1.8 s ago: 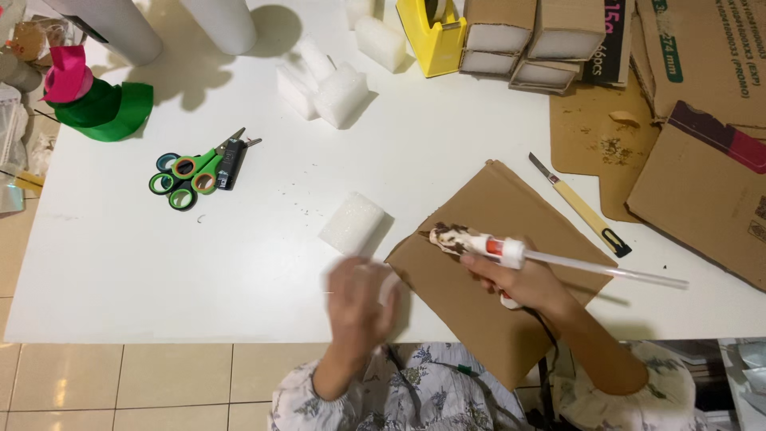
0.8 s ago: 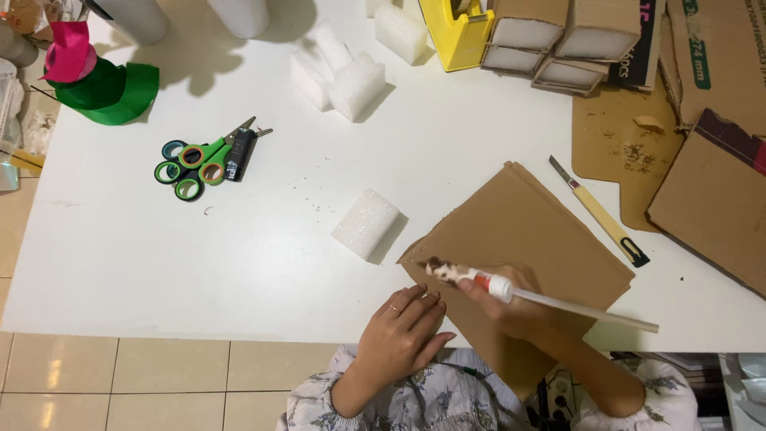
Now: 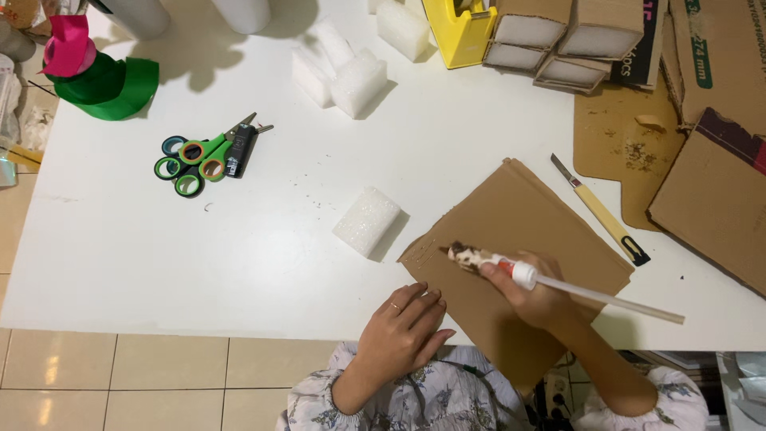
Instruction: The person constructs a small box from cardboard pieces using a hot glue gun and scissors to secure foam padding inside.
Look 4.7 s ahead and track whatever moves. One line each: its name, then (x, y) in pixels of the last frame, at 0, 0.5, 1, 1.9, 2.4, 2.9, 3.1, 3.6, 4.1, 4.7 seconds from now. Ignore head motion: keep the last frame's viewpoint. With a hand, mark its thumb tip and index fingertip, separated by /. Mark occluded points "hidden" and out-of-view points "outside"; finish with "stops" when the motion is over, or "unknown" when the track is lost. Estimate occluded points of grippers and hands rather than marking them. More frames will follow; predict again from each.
white hot glue gun: (493, 263) (497, 266) (503, 258) (485, 282) (632, 272) (757, 215) (745, 214) stops
white foam block: (366, 221) (366, 221) (366, 221) (366, 221) (366, 221) (366, 221) (366, 221) (407, 244) (466, 302) (454, 241)
left hand: (454, 331)/(443, 306) (453, 330)/(444, 303) (452, 330)/(442, 303) (454, 329)/(444, 303) (455, 330)/(446, 304) (465, 348)/(456, 317) (449, 326)/(450, 305) (399, 273)/(371, 249) (463, 346)/(456, 329) (469, 351)/(457, 319)
right hand: (484, 266)/(491, 281) (488, 274)/(488, 267) (495, 261)/(499, 270) (477, 285)/(501, 308) (647, 271)/(609, 274) (765, 224)/(762, 222) (751, 228)/(748, 239) (583, 277)/(588, 257) (486, 307)/(494, 270) (465, 228)/(473, 228)

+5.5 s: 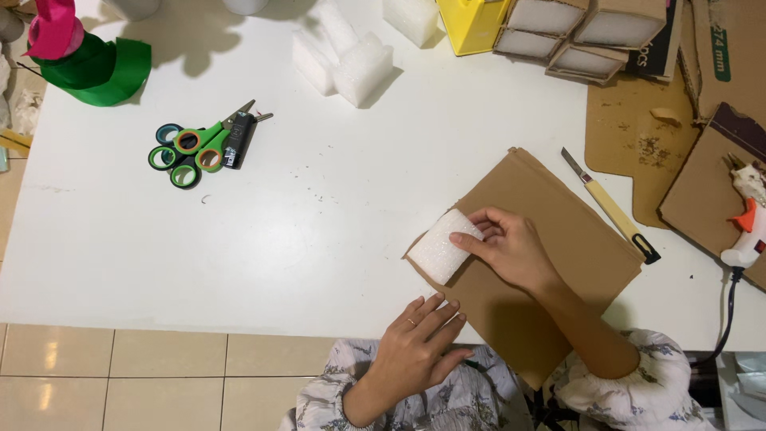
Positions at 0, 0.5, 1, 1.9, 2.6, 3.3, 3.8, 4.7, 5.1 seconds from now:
plain brown cardboard sheet: (522, 263) (522, 263) (522, 263) (522, 263) (532, 296) (547, 291) (541, 291) (524, 295) (524, 295)
white foam block: (444, 247) (443, 246) (440, 266) (441, 267) (448, 272) (457, 303) (453, 297) (447, 268) (447, 271)
yellow utility knife: (610, 207) (610, 207) (610, 207) (605, 202) (599, 227) (664, 262) (653, 255) (548, 258) (495, 267)
left hand: (472, 352)/(465, 318) (458, 321)/(451, 312) (450, 285)/(425, 247) (454, 283)/(425, 241) (482, 298)/(437, 236) (487, 330)/(474, 271) (483, 318)/(475, 269) (473, 277)/(453, 237) (471, 279)/(458, 248)
right hand: (453, 237)/(463, 233) (448, 245)/(468, 246) (477, 259)/(472, 247) (603, 203)/(615, 187) (553, 259)/(593, 238) (588, 281)/(645, 264) (594, 269)/(636, 250) (544, 270)/(544, 248) (516, 295)/(495, 250)

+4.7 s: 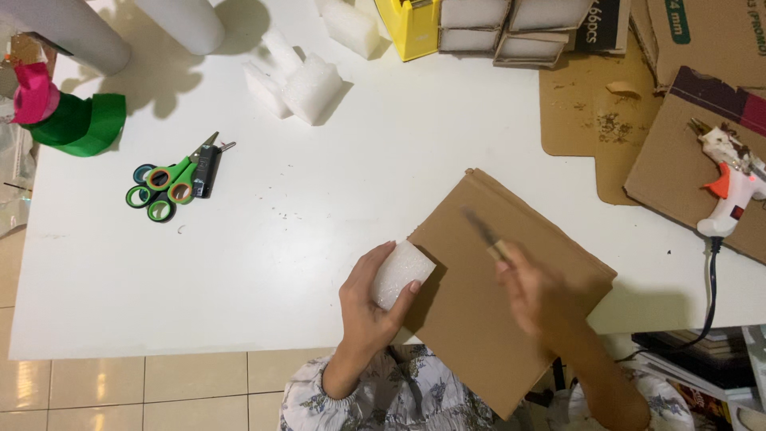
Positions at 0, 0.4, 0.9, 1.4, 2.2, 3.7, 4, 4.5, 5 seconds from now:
white hot glue gun: (739, 181) (739, 181) (739, 181) (739, 181) (739, 181) (739, 181) (739, 181) (744, 181) outside
yellow utility knife: (503, 254) (454, 266) (449, 267) (435, 262) (443, 273) hidden (594, 235) (582, 199) (582, 199)
left hand: (416, 282)/(395, 245) (417, 284)/(402, 254) (429, 286)/(404, 252) (418, 287)/(404, 253) (424, 293)/(403, 256) (424, 295)/(404, 263) (421, 288)/(399, 257) (420, 286)/(387, 238) (431, 301)/(402, 247)
right hand: (497, 267)/(496, 244) (475, 294)/(450, 251) (490, 312)/(452, 260) (474, 307)/(438, 260) (482, 312)/(445, 266) outside/(626, 395) (594, 248)/(602, 229) (712, 193)/(736, 224) outside/(750, 245)

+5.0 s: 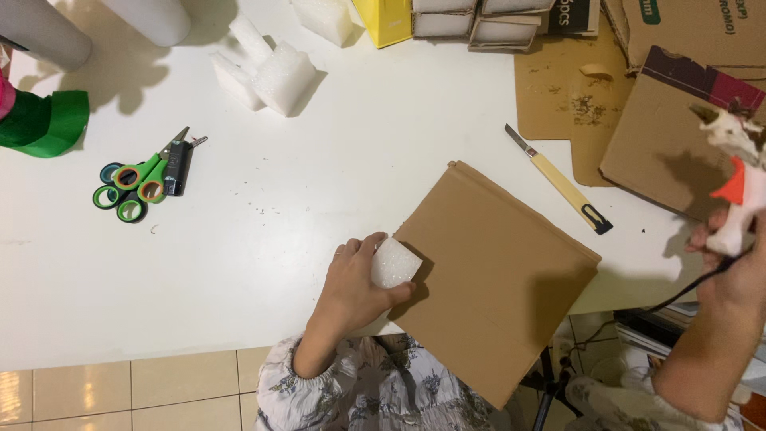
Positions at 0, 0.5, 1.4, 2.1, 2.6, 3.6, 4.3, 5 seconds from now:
white hot glue gun: (744, 174) (603, 264) (444, 278) (467, 275) (473, 284) (548, 259) (700, 156) (701, 164)
plain brown cardboard sheet: (481, 280) (477, 285) (483, 264) (480, 264) (478, 264) (477, 263) (481, 266) (505, 292)
white foam block: (393, 269) (395, 279) (378, 298) (376, 297) (376, 297) (376, 297) (379, 317) (399, 326)
left hand: (413, 288)/(383, 235) (410, 300)/(391, 252) (398, 298)/(398, 255) (395, 294)/(395, 253) (394, 293)/(392, 254) (395, 294)/(394, 255) (391, 319)/(400, 262) (415, 325)/(423, 284)
right hand: (760, 208)/(719, 218) (574, 302)/(570, 257) (438, 287)/(458, 289) (458, 282)/(482, 293) (471, 285)/(495, 301) (568, 256)/(541, 255) (712, 163)/(719, 172) (528, 247)/(533, 230)

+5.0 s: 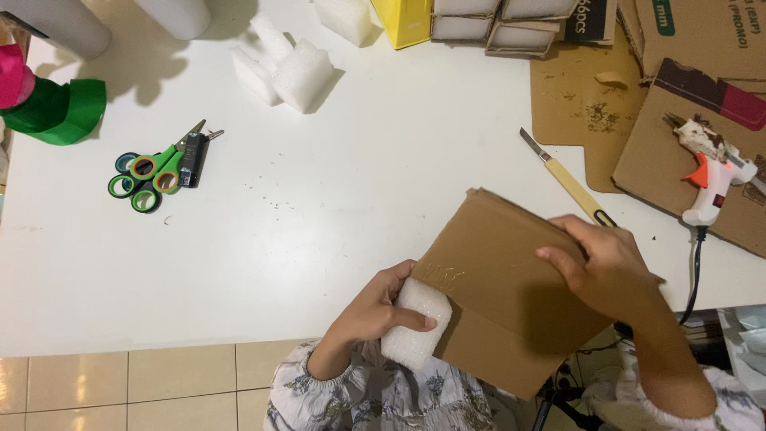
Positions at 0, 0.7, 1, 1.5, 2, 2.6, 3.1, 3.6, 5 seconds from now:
plain brown cardboard sheet: (517, 293) (510, 340) (501, 341) (512, 350) (496, 259) (460, 261) (447, 248) (456, 264) (466, 241)
white foam block: (415, 323) (414, 314) (410, 331) (392, 348) (406, 297) (388, 305) (376, 282) (379, 275) (387, 255)
yellow utility knife: (571, 184) (571, 184) (571, 184) (571, 184) (571, 184) (571, 184) (571, 184) (571, 184) (418, 261)
left hand: (433, 322)/(440, 282) (432, 308)/(433, 278) (416, 311)/(429, 288) (417, 319)/(422, 296) (414, 275)/(412, 246) (371, 251)/(367, 283) (346, 299)/(344, 253) (398, 275)/(394, 259) (395, 257)/(393, 241)
right hand: (544, 249)/(549, 232) (514, 330)/(518, 337) (517, 367)/(507, 357) (498, 400)/(502, 366) (420, 346)/(413, 326) (408, 335)/(396, 302) (392, 316)/(381, 261) (523, 270)/(502, 223) (458, 281)/(427, 247)

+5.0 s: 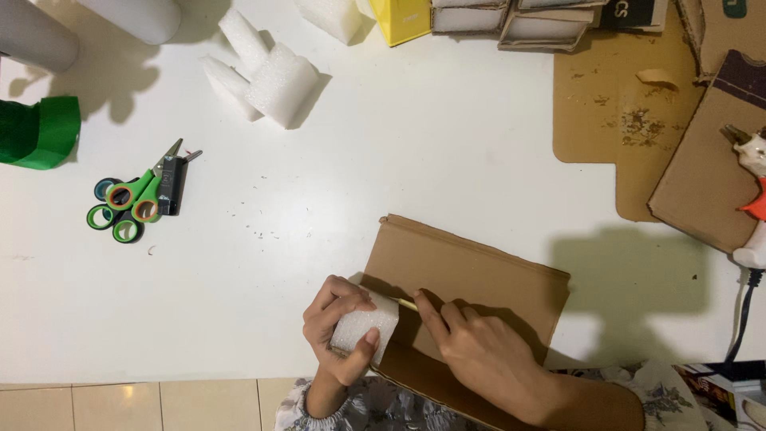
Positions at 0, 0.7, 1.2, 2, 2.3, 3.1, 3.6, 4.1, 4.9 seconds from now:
white hot glue gun: (758, 192) (758, 192) (758, 192) (758, 192) (758, 192) (758, 192) outside (750, 282) (457, 320)
plain brown cardboard sheet: (457, 311) (460, 292) (454, 289) (456, 309) (457, 327) (478, 356) (475, 370) (474, 365) (464, 353)
white foam block: (365, 327) (366, 311) (364, 311) (364, 321) (365, 328) (382, 350) (381, 363) (382, 359) (379, 351)
yellow utility knife: (410, 305) (411, 301) (413, 307) (479, 343) (524, 370) (617, 236) (596, 205) stops
left hand: (374, 331)/(373, 308) (370, 325)/(372, 303) (369, 317)/(373, 297) (368, 324)/(371, 302) (369, 328)/(372, 307) (385, 354)/(391, 328) (388, 365)/(395, 340) (388, 364)/(394, 337) (385, 360)/(390, 332)
right hand: (455, 331)/(420, 293) (457, 336)/(421, 295) (460, 343)/(426, 303) (526, 366)/(495, 337) (572, 405)/(539, 369) (637, 267)/(627, 231) (741, 198)/outside (722, 300)/(701, 262) (447, 326)/(478, 321)

